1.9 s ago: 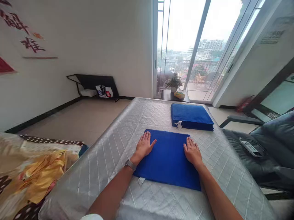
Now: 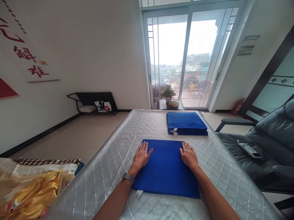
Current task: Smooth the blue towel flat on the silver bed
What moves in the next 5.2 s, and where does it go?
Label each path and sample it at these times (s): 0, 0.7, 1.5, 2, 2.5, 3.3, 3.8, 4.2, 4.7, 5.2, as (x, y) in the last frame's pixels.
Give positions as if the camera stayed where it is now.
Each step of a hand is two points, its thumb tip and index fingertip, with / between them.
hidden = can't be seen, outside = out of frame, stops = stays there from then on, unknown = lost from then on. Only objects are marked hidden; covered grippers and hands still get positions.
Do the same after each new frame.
left hand: (152, 150)/(148, 143) (152, 150)/(147, 143) (184, 148)/(182, 143) (184, 148)/(181, 143) (184, 148)/(181, 142) (153, 143)/(147, 138) (152, 144)/(146, 139) (152, 144)/(147, 138) (192, 151)/(191, 145) (165, 147)/(161, 141)

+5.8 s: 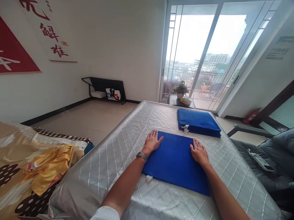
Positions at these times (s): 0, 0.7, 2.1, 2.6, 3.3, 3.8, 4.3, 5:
left hand: (163, 137)/(156, 131) (163, 137)/(157, 131) (174, 151)/(170, 143) (160, 149)/(155, 140) (180, 168)/(178, 154) (191, 175)/(189, 161) (154, 171)/(154, 155) (201, 202)/(201, 179)
right hand: (191, 145)/(194, 140) (192, 146)/(194, 140) (193, 155)/(195, 147) (194, 156)/(195, 148) (195, 178)/(197, 166) (196, 181)/(198, 168) (197, 182)/(198, 169) (199, 190)/(199, 176)

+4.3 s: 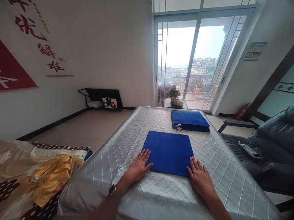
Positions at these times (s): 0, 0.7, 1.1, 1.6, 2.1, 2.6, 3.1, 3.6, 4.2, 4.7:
left hand: (152, 165)/(151, 152) (190, 181)/(190, 165) (168, 173)/(170, 159) (147, 166)/(145, 153) (146, 166)/(144, 154) (146, 166)/(144, 155) (185, 166)/(183, 153) (171, 156)/(167, 146) (152, 152)/(147, 144) (152, 150)/(147, 143)
right hand: (189, 170)/(190, 159) (190, 176)/(191, 165) (191, 176)/(191, 165) (191, 176)/(191, 165) (191, 175)/(191, 165) (184, 155)/(187, 148) (185, 157)/(187, 149) (185, 156)/(187, 149) (185, 151)/(186, 145) (185, 148)/(186, 141)

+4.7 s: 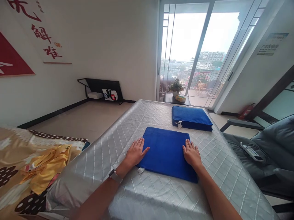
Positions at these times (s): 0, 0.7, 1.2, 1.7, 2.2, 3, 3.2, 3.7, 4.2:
left hand: (149, 148)/(144, 139) (181, 148)/(177, 139) (152, 139)/(147, 132) (152, 138)/(147, 132) (178, 147)/(175, 138) (157, 132)/(152, 127) (157, 133)/(150, 128) (156, 133)/(151, 128) (185, 141)/(181, 135)
right hand: (184, 147)/(186, 140) (184, 147)/(186, 141) (185, 147)/(186, 140) (183, 139)/(186, 134) (184, 139)/(186, 134) (184, 139)/(186, 134) (184, 139)/(186, 134) (182, 141)/(186, 136) (183, 142)/(186, 136)

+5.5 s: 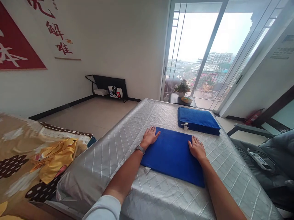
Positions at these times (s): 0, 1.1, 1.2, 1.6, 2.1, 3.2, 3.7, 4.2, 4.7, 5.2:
left hand: (160, 132)/(156, 128) (165, 133)/(161, 128) (162, 133)/(157, 127) (173, 133)/(166, 128) (193, 143)/(188, 136) (188, 146)/(183, 138) (161, 137)/(155, 131) (160, 137)/(154, 131) (195, 155)/(190, 144) (188, 158)/(184, 147)
right hand: (190, 141)/(193, 137) (189, 141)/(193, 137) (190, 141)/(193, 137) (190, 141)/(193, 137) (190, 142)/(193, 137) (190, 142)/(193, 137) (191, 142)/(193, 137) (192, 153)/(195, 146) stops

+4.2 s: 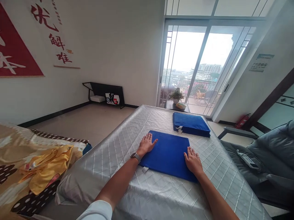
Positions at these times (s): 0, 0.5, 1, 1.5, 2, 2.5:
left hand: (157, 140)/(151, 134) (187, 154)/(184, 146) (182, 157)/(178, 148) (150, 157)/(146, 147) (191, 178)/(186, 162) (152, 163)/(151, 151)
right hand: (185, 154)/(188, 147) (186, 155)/(188, 148) (185, 154)/(188, 148) (186, 156)/(189, 149) (187, 178)/(189, 167) (186, 177)/(189, 166)

